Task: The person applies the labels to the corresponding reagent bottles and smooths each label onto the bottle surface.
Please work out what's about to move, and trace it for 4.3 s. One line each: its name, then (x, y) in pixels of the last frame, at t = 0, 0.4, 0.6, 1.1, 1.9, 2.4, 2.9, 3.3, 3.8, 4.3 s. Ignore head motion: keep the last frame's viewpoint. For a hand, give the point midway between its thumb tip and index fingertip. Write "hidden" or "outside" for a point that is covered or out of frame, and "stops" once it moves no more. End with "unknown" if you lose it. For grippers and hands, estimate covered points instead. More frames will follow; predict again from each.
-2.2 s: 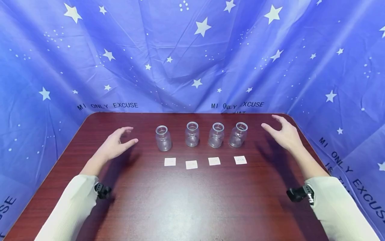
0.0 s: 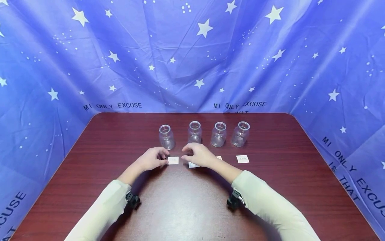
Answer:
white handwritten adhesive label: (173, 160) (173, 160) (173, 160) (173, 157) (175, 152) (178, 155) (180, 156) (180, 155) (183, 153) (187, 149)
left hand: (170, 160) (170, 161) (170, 161) (170, 159) (172, 158) (178, 159) (181, 158) stops
right hand: (185, 155) (179, 158) (178, 161) (178, 157) (182, 152) (181, 158) (183, 157) (183, 157) (188, 154) (194, 150)

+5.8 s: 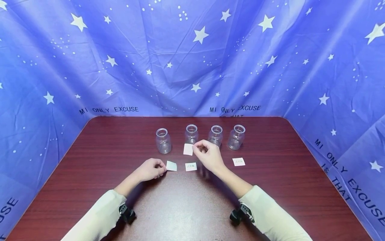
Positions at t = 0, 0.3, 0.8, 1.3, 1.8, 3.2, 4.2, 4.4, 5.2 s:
white handwritten adhesive label: (188, 149) (189, 150) (188, 151) (186, 153) (183, 155) (181, 154) (167, 153) (165, 151) (163, 149)
left hand: (167, 172) (167, 172) (167, 166) (179, 161) (182, 156) (177, 154) (164, 154) (161, 153) (160, 151)
right hand: (196, 148) (196, 149) (196, 150) (193, 152) (190, 157) (189, 154) (174, 153) (172, 152) (170, 149)

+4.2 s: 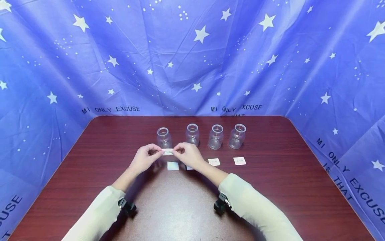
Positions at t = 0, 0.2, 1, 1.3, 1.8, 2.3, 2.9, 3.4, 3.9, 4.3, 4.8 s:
left hand: (164, 153) (162, 152) (161, 150) (161, 150) (161, 149) (160, 148) (161, 147) (160, 143) stops
right hand: (175, 153) (173, 151) (171, 148) (170, 148) (170, 147) (170, 148) (172, 145) (170, 140) (170, 139) (172, 138) (171, 141)

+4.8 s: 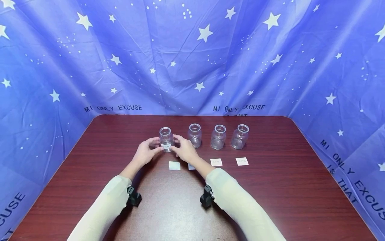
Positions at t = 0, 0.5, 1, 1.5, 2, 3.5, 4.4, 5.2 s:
white handwritten adhesive label: (191, 167) (191, 167) (191, 167) (191, 167) (191, 167) (195, 165) (197, 159) (196, 156)
left hand: (164, 143) (162, 144) (160, 149) (174, 154) (190, 160) (193, 168) (192, 164) (191, 162)
right hand: (173, 141) (175, 141) (178, 148) (189, 154) (200, 162) (200, 168) (202, 162) (201, 157)

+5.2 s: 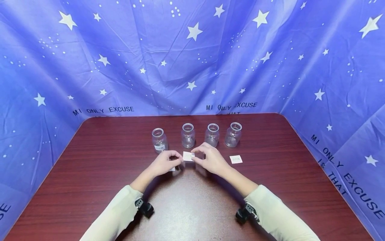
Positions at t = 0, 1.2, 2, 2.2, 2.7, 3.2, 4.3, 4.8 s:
white handwritten adhesive label: (189, 157) (187, 160) (195, 151) (198, 149) (202, 147) (201, 147) stops
pale label backing paper: hidden hidden (190, 156) (191, 156) (195, 159) (193, 163) stops
left hand: (185, 162) (191, 162) (189, 162) (189, 163) (193, 165) (191, 169) (188, 168) (188, 161)
right hand: (194, 157) (192, 162) (203, 152) (206, 149) (211, 147) (211, 148) (209, 149) (208, 150)

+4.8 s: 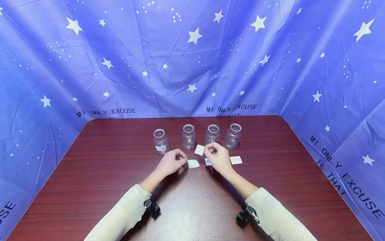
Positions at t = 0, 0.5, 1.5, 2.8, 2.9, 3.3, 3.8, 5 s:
white handwritten adhesive label: (200, 150) (196, 151) (194, 151) (191, 150) (191, 150) (192, 149) (191, 147) (189, 143)
left hand: (189, 161) (192, 155) (192, 150) (190, 150) (190, 150) (190, 151) (189, 149) (188, 145)
right hand: (208, 150) (204, 151) (198, 158) (199, 153) (199, 153) (200, 152) (199, 148) (197, 144)

